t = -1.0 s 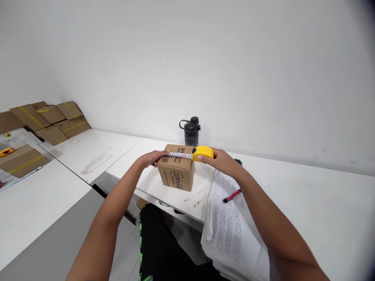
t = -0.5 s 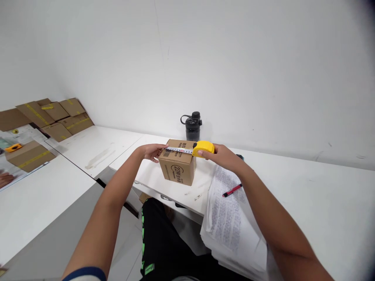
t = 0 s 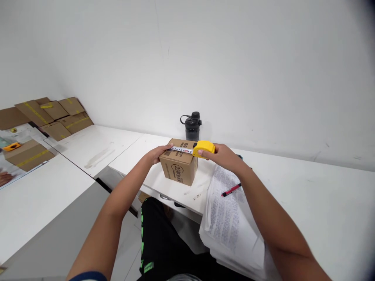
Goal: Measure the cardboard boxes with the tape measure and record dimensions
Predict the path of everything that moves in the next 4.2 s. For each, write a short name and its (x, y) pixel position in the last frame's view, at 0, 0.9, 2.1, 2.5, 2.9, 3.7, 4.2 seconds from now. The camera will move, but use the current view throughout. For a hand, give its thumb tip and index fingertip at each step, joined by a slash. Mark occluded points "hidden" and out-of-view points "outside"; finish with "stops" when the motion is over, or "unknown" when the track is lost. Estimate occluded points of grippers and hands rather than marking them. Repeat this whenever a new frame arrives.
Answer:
small brown cardboard box with yellow tape: (179, 162) (177, 155) (173, 158) (168, 163) (170, 163) stops
yellow tape measure: (204, 148) (171, 165) (224, 110) (176, 137) (179, 136) (203, 146) (197, 146)
left hand: (174, 143)/(174, 150) (183, 137)/(177, 140) (175, 166)/(173, 142) (159, 168)/(152, 155) (150, 154)/(147, 148) (158, 146)/(150, 153) (159, 149)/(159, 155)
right hand: (197, 151)/(198, 150) (153, 170)/(174, 155) (211, 111)/(222, 108) (172, 144)/(180, 137) (177, 141)/(180, 138) (203, 151)/(205, 149) (199, 152)/(200, 149)

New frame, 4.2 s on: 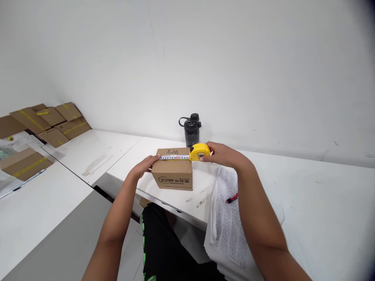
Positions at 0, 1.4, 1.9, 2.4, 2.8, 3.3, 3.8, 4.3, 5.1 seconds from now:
small brown cardboard box with yellow tape: (173, 169) (176, 167) (174, 169) (173, 170) (173, 170) (172, 162) stops
yellow tape measure: (200, 151) (188, 154) (178, 155) (189, 152) (201, 155) (188, 201) (220, 214) (231, 174) (231, 177)
red and black pen: (233, 198) (233, 198) (233, 198) (233, 198) (233, 198) (233, 198) (233, 198) (240, 186) (274, 203)
right hand: (202, 158)/(203, 155) (187, 163)/(191, 155) (179, 162)/(180, 154) (190, 160)/(193, 153) (202, 163)/(206, 155) (200, 199)/(196, 193) (221, 215)/(228, 209) (260, 184)/(253, 176) (252, 195)/(246, 196)

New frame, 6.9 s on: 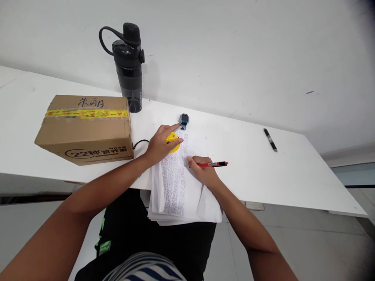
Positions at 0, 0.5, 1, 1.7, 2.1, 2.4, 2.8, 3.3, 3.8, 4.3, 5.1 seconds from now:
small brown cardboard box with yellow tape: (87, 129) (87, 129) (87, 129) (87, 129) (87, 129) (87, 129) (87, 129) (87, 129) (87, 129) (87, 129) (96, 131)
yellow tape measure: (173, 141) (172, 142) (173, 141) (173, 141) (173, 142) (173, 141) (152, 201) (58, 120) (146, 106) (135, 110) (76, 143)
red and black pen: (209, 165) (210, 164) (210, 163) (212, 162) (213, 164) (192, 142) (219, 163) stops
left hand: (181, 139)/(179, 125) (181, 140)/(178, 125) (179, 141)/(172, 130) (181, 139)/(180, 127) (182, 140)/(176, 130) (185, 145)/(178, 134) unknown
right hand: (188, 158)/(198, 169) (188, 157)/(195, 169) (189, 156)/(197, 169) (191, 155)/(194, 167) (197, 150)/(196, 152) (197, 149)/(203, 137) (129, 249)/(142, 131) (87, 149)/(39, 107) (141, 92)/(143, 107) (127, 99)/(137, 113) (37, 175)/(73, 123)

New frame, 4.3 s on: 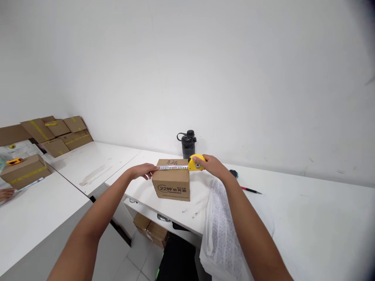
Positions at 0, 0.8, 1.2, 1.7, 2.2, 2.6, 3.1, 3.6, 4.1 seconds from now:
small brown cardboard box with yellow tape: (172, 180) (175, 173) (171, 180) (176, 177) (164, 180) (190, 188) (187, 193) (188, 187) (187, 185)
yellow tape measure: (196, 162) (169, 177) (181, 169) (198, 148) (210, 147) (183, 161) (175, 168) (207, 170) (213, 171)
left hand: (160, 168)/(155, 173) (179, 156)/(176, 161) (178, 155)/(174, 161) (186, 147)/(186, 155) (155, 176)/(157, 172) (164, 175)/(164, 165) (178, 180)/(166, 167) (176, 180)/(173, 168) (175, 180)/(174, 168)
right hand: (193, 157)/(197, 164) (163, 182)/(172, 166) (179, 174)/(183, 162) (198, 157)/(199, 143) (211, 140)/(213, 145) (183, 166)/(183, 150) (176, 173)/(172, 158) (206, 175)/(202, 164) (217, 177)/(212, 165)

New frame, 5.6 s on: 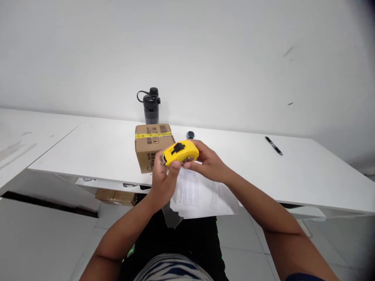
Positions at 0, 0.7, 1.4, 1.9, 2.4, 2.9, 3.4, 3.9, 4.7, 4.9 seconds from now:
yellow tape measure: (180, 153) (194, 160) (194, 153) (195, 152) (193, 150) stops
red and black pen: hidden (188, 141) (230, 166) (218, 170) (220, 170) (219, 170) (222, 169) (222, 168) (221, 163) (203, 161)
left hand: (175, 162)/(165, 145) (198, 154)/(197, 154) (196, 148)/(188, 145) (195, 145)/(190, 143) (194, 145)/(192, 143) (194, 146)/(194, 143) (193, 145)/(193, 141) (193, 145)/(195, 139) (192, 148)/(193, 142) (191, 149)/(190, 144)
right hand: (192, 160)/(181, 143) (200, 141)/(195, 142) (222, 152)/(214, 160) (202, 163)/(205, 173) (202, 164)/(208, 174) (203, 163)/(210, 173) (203, 163)/(211, 173) (204, 162)/(210, 172) (211, 153)/(212, 152) (208, 155)/(205, 148)

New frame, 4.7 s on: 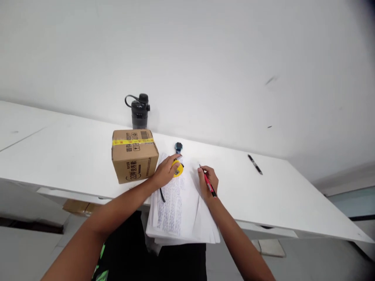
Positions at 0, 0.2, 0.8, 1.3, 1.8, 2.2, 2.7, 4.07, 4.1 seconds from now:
yellow tape measure: (177, 169) (178, 168) (116, 158) (152, 142) (160, 135) (174, 136) (163, 136) (124, 173) (125, 173)
red and black pen: (207, 181) (190, 177) (173, 175) stops
left hand: (178, 163)/(180, 156) (177, 165)/(177, 159) (74, 165)/(92, 159) (105, 128)/(100, 135) (147, 130)/(130, 142) (116, 136)/(101, 147) (119, 143)/(117, 155) (134, 131)/(127, 139) (134, 131)/(127, 139)
right hand: (198, 170)/(199, 169) (195, 172)/(193, 163) (126, 169)/(124, 153) (157, 147)/(152, 140) (168, 145)/(160, 132) (179, 140)/(174, 125) (170, 141)/(163, 128) (119, 185)/(118, 170) (119, 185)/(118, 168)

